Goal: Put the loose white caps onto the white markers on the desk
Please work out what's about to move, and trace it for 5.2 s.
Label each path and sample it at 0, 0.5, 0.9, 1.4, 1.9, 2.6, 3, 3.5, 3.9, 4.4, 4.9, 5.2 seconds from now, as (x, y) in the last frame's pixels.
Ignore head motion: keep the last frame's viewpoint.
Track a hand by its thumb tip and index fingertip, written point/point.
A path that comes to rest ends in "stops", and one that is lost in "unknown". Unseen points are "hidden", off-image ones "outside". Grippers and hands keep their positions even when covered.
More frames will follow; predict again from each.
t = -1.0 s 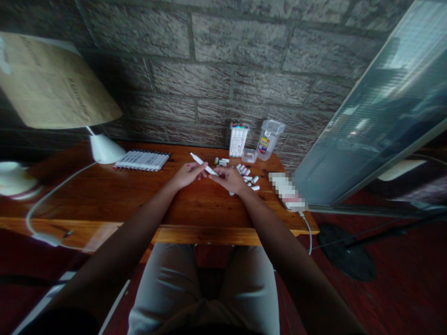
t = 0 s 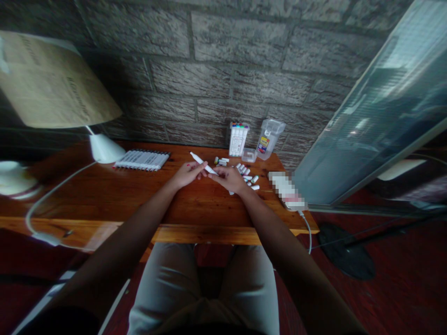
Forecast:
right hand: (209, 175)/(209, 175) (210, 173)/(210, 177) (210, 173)/(210, 176) (210, 174)/(209, 176) (210, 174)/(210, 176) (210, 174)/(210, 176) (210, 174)/(210, 176) (210, 174)/(210, 176) (210, 174)/(210, 176) (210, 174)/(209, 177) (228, 166)/(226, 163) (226, 168)/(222, 166)

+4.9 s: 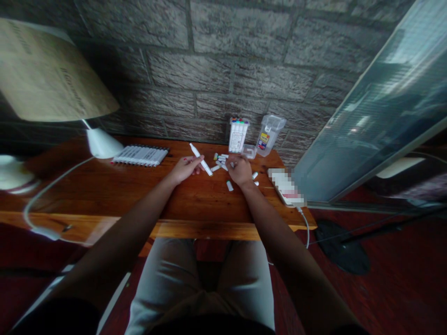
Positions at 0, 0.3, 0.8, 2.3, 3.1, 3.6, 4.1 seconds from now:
right hand: (228, 162)/(226, 160) (226, 164)/(222, 163) (228, 167)/(225, 164) (224, 158)/(222, 156) (217, 165)/(216, 163) (213, 168)/(217, 166) (211, 168)/(217, 166)

